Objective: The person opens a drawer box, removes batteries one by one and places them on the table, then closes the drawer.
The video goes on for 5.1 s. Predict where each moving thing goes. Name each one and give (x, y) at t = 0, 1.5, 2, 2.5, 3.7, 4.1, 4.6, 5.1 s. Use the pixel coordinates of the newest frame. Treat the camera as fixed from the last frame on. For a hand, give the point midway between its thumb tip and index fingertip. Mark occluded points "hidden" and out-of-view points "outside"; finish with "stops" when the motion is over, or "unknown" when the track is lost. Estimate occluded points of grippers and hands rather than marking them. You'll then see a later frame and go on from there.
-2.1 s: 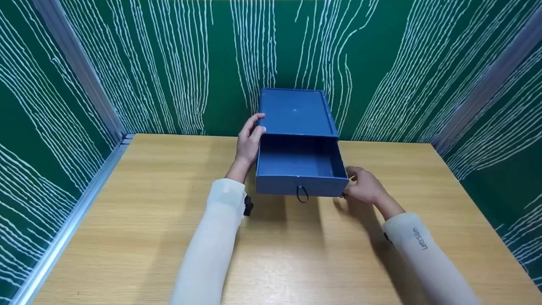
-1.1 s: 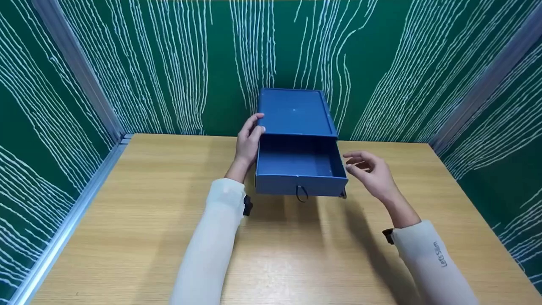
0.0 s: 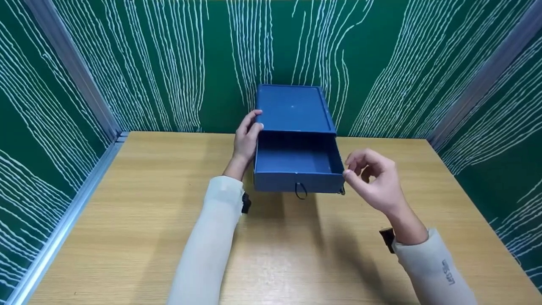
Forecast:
blue drawer with black loop handle: (298, 167) (298, 167) (299, 167) (298, 167) (298, 160) (297, 156) (295, 150) (295, 145)
right hand: (357, 167) (317, 196) (311, 199) (309, 196) (311, 183) (310, 175) (307, 164) (306, 157)

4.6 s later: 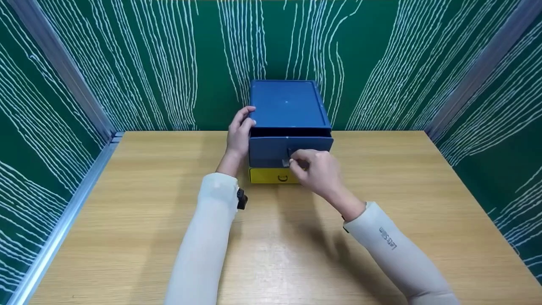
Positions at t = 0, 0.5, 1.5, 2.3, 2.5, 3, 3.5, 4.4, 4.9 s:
right hand: (303, 160) (301, 153) (298, 150) (299, 166) (298, 165) (298, 165) (296, 165) (297, 171) (299, 181)

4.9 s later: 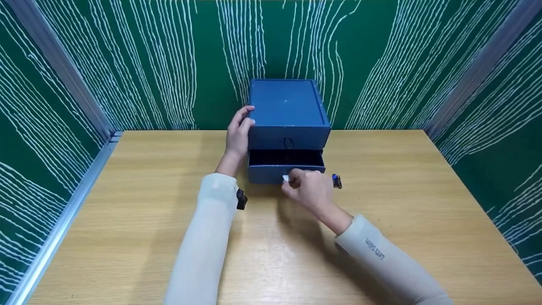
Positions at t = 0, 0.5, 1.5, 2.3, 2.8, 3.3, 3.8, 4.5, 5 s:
right hand: (299, 180) (299, 187) (300, 194) (300, 195) (300, 196) (300, 200) (301, 201) (303, 204) (304, 206)

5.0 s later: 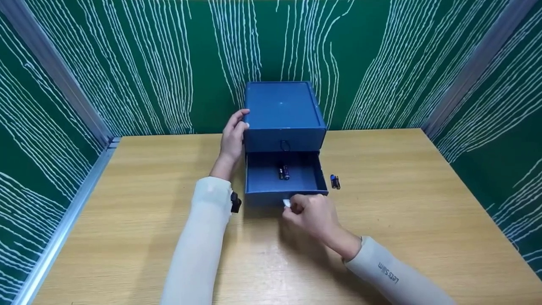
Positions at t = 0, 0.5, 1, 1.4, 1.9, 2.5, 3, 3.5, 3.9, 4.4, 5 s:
right hand: (301, 208) (301, 209) (300, 210) (301, 209) (306, 193) (301, 172) (295, 170) stops

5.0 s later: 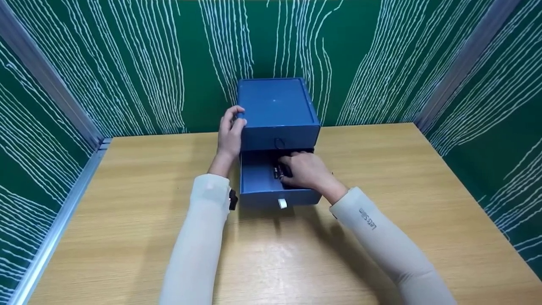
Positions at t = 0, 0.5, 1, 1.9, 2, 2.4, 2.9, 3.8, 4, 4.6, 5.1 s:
purple battery: (280, 171) (280, 170) (279, 169) (281, 169) (281, 169) (283, 169) (285, 168) (293, 166) (294, 166) (299, 163) (304, 163)
right hand: (292, 168) (292, 169) (290, 168) (290, 169) (291, 169) (293, 169) (295, 168) (302, 166) (304, 166) (308, 164) (313, 163)

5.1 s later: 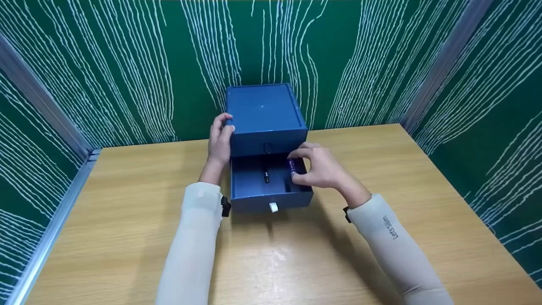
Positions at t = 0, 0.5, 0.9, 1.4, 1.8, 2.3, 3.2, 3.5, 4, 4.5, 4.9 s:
purple battery: (292, 166) (298, 165) (302, 165) (307, 165) (311, 164) (312, 165) stops
right hand: (302, 166) (307, 165) (312, 163) (316, 164) (321, 163) (322, 164) stops

